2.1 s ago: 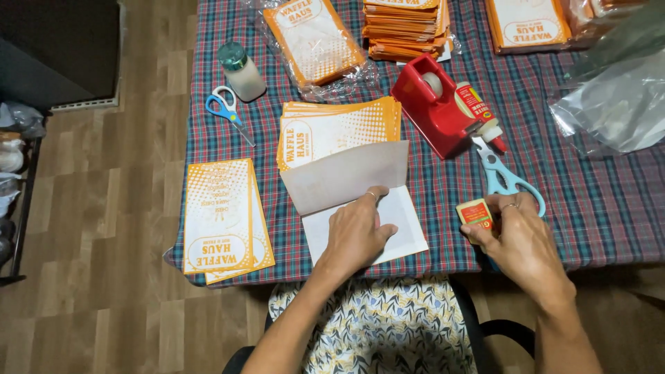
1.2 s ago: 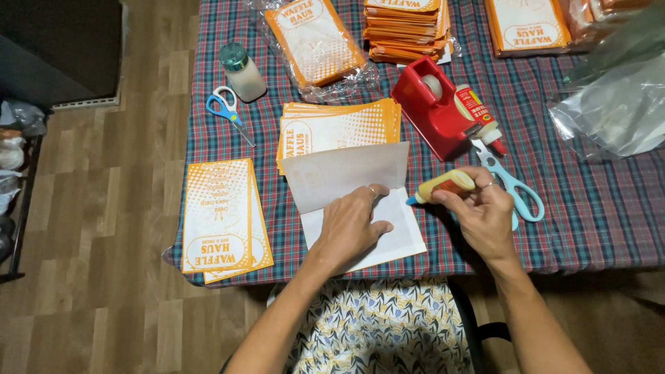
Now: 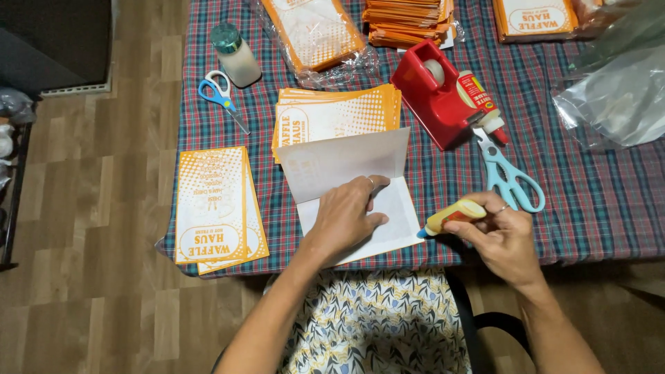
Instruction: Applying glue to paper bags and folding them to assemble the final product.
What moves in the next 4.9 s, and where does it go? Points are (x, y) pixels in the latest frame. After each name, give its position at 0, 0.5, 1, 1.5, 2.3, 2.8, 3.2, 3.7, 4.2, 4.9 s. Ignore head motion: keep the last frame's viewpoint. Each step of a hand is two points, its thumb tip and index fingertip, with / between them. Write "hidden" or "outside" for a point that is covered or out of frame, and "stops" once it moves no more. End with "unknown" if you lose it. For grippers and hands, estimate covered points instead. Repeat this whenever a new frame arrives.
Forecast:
small yellow glue bottle with blue nozzle: (454, 217) (375, 255) (361, 252) (474, 224) stops
orange and white Waffle Haus paper bag: (353, 206) (361, 204) (359, 205) (365, 222) (357, 224) (361, 224) (364, 226) (362, 226) (276, 235) (226, 211)
orange and white Waffle Haus paper bag: (337, 119) (337, 119) (337, 119) (337, 119) (337, 119) (337, 119) (337, 119) (337, 119) (334, 130) (331, 150)
left hand: (386, 219)/(384, 181) (371, 194)/(386, 194) (372, 199)/(383, 199) (364, 281)/(360, 271) (317, 277)/(332, 266) (370, 261)/(340, 265) (333, 223)/(327, 198) (390, 282)/(378, 208) (253, 238)/(266, 204) (343, 198)/(331, 176)
right hand: (448, 228)/(456, 206) (385, 258)/(396, 237) (384, 251)/(391, 231) (477, 215)/(488, 189) (417, 254)/(405, 244) (421, 249)/(395, 190) (423, 248)/(397, 188) (401, 194)/(405, 182) (378, 156)/(367, 155) (352, 168)/(355, 168)

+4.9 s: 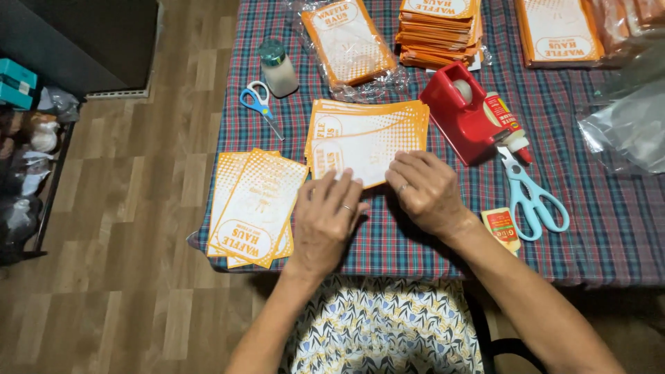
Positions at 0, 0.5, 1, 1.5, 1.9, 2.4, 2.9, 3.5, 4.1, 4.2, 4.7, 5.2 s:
small yellow glue bottle with blue nozzle: (502, 231) (502, 231) (502, 231) (502, 231) (500, 230) (491, 230) (483, 197) (480, 202) (489, 239) (486, 240) (412, 255) (444, 234)
orange and white Waffle Haus paper bag: (366, 156) (386, 215) (393, 221) (396, 219) (391, 224) (392, 216) (394, 207) (395, 206) (393, 208) (393, 207) (392, 205) (387, 205)
left hand: (373, 202)/(362, 181) (359, 236)/(370, 253) (397, 250)/(386, 249) (442, 276)/(440, 273) (416, 256)/(400, 270) (414, 228)/(415, 202) (420, 231)/(417, 195) (426, 237)/(417, 194) (421, 237)/(417, 192) (418, 231)/(419, 193) (406, 207)/(419, 210) (408, 211)/(413, 216)
right hand: (384, 174)/(385, 175) (446, 232)/(446, 210) (459, 239)/(450, 232) (420, 254)/(412, 223) (485, 248)/(507, 217) (471, 245)/(488, 231) (471, 205)/(484, 186) (469, 207)/(479, 196) (483, 251)/(491, 233) (482, 251)/(490, 242) (401, 264)/(412, 245) (451, 239)/(453, 229)

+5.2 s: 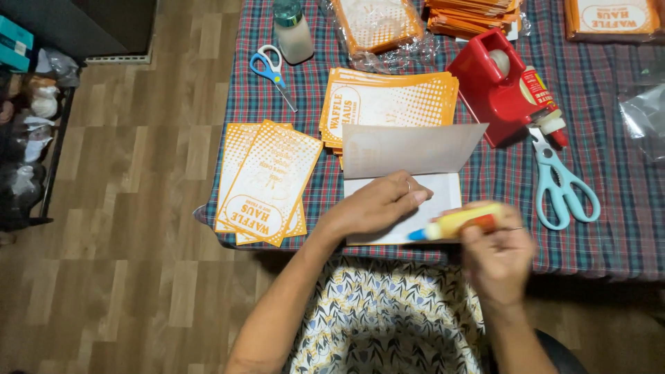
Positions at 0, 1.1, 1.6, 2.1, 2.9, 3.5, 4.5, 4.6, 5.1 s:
small yellow glue bottle with blue nozzle: (460, 222) (517, 212) stops
orange and white Waffle Haus paper bag: (403, 189) (401, 211) (400, 210) (404, 212) (400, 207) (386, 245) (259, 187) stops
orange and white Waffle Haus paper bag: (388, 106) (388, 106) (388, 106) (388, 106) (388, 106) (397, 128) (403, 200) (404, 203) (403, 206)
left hand: (424, 197)/(427, 202) (354, 246)/(371, 234) (368, 256)/(371, 234) (382, 235)/(370, 237) (382, 209)/(361, 185) (372, 257)/(392, 238) (399, 235)/(407, 226) (409, 232)/(408, 229) (428, 238)/(395, 241)
right hand: (468, 228)/(470, 217) (460, 249)/(447, 234) (457, 251)/(446, 234) (455, 247)/(450, 181) (448, 176)/(455, 147) (439, 139)/(434, 143) (467, 235)/(450, 210) (485, 231)/(467, 206) (495, 232)/(482, 224)

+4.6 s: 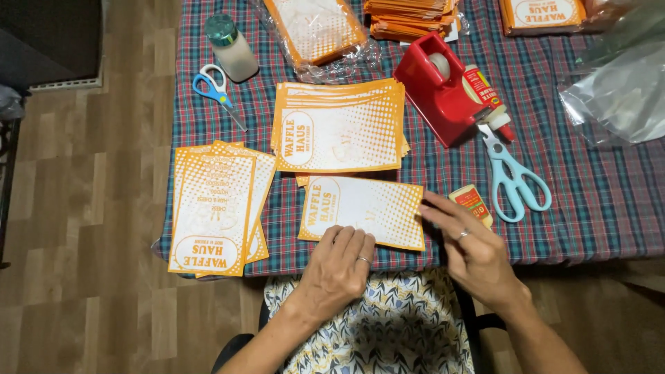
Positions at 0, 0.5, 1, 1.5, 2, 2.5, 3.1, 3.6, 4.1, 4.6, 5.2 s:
small yellow glue bottle with blue nozzle: (472, 208) (472, 208) (472, 208) (472, 208) (472, 208) (467, 207) (457, 190) (454, 186) (463, 218) (392, 245) (470, 222)
orange and white Waffle Haus paper bag: (362, 212) (361, 216) (362, 209) (365, 215) (365, 210) (363, 204) (366, 199) (363, 196) (364, 197) (367, 201) (370, 208)
left hand: (372, 239)/(371, 236) (390, 244)/(359, 250) (371, 234)/(375, 235) (393, 225)/(388, 214) (387, 244)/(392, 228) (393, 208)/(386, 197) (398, 214)/(394, 182) (401, 224)/(394, 179) (397, 219)/(396, 181) (375, 190)/(389, 196) (377, 267)/(380, 266)
right hand: (446, 230)/(424, 208) (454, 230)/(440, 225) (462, 228)/(442, 230) (416, 246)/(391, 223) (429, 221)/(426, 196) (455, 222)/(470, 186) (449, 192)/(458, 179) (447, 189)/(456, 177) (453, 224)/(460, 209) (386, 254)/(390, 232) (475, 219)/(486, 192)

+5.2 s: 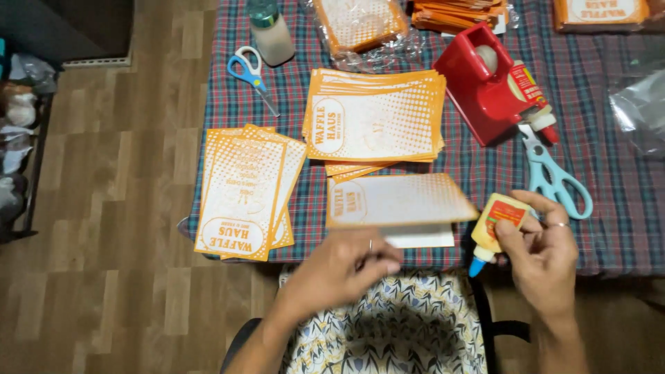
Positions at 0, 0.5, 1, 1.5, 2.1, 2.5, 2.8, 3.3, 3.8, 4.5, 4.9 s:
orange and white Waffle Haus paper bag: (395, 205) (389, 211) (388, 211) (387, 212) (388, 212) (389, 211) (390, 221) (245, 190) (248, 196) stops
orange and white Waffle Haus paper bag: (372, 125) (372, 125) (372, 125) (372, 125) (372, 125) (372, 125) (370, 128) (395, 177) (394, 221) (397, 224) (388, 215)
orange and white Waffle Haus paper bag: hidden hidden hidden hidden hidden hidden hidden (397, 134) (394, 168) stops
left hand: (398, 265)/(400, 265) (347, 249)/(361, 239) (344, 253)/(359, 241) (349, 256)/(359, 246) (357, 227)/(380, 180) (334, 212)/(318, 189) (411, 275)/(410, 209) (222, 182)/(193, 154) (388, 241)/(395, 237) (395, 230)/(387, 231) (426, 248)/(434, 239)
right hand: (502, 224)/(516, 197) (463, 249)/(438, 240) (445, 254)/(438, 242) (443, 240)/(436, 204) (449, 241)/(436, 181) (440, 239)/(447, 173) (395, 167)/(394, 138) (426, 197)/(423, 200) (424, 249)/(422, 242) (455, 248)/(449, 239) (457, 248)/(432, 224)

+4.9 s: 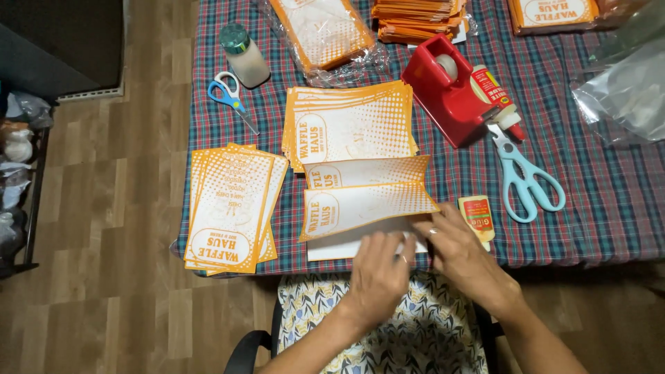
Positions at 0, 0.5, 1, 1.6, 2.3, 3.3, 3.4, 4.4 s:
small yellow glue bottle with blue nozzle: (477, 221) (484, 221) (461, 191) (456, 192) (451, 234) (481, 226) (489, 226) (492, 220)
orange and white Waffle Haus paper bag: (368, 216) (368, 200) (369, 200) (367, 197) (369, 195) (368, 206) (368, 217) (370, 221)
left hand: (406, 246)/(413, 236) (411, 220)/(403, 182) (406, 222)/(401, 181) (404, 223)/(398, 179) (391, 199)/(400, 187) (406, 253)/(408, 248) (399, 270)/(399, 282) (328, 262)/(347, 252)
right hand: (440, 244)/(413, 223) (469, 219)/(475, 191) (457, 197)/(469, 177) (452, 195)/(463, 181) (448, 243)/(456, 227) (489, 218)/(493, 187) (487, 215)/(501, 188) (427, 256)/(416, 248)

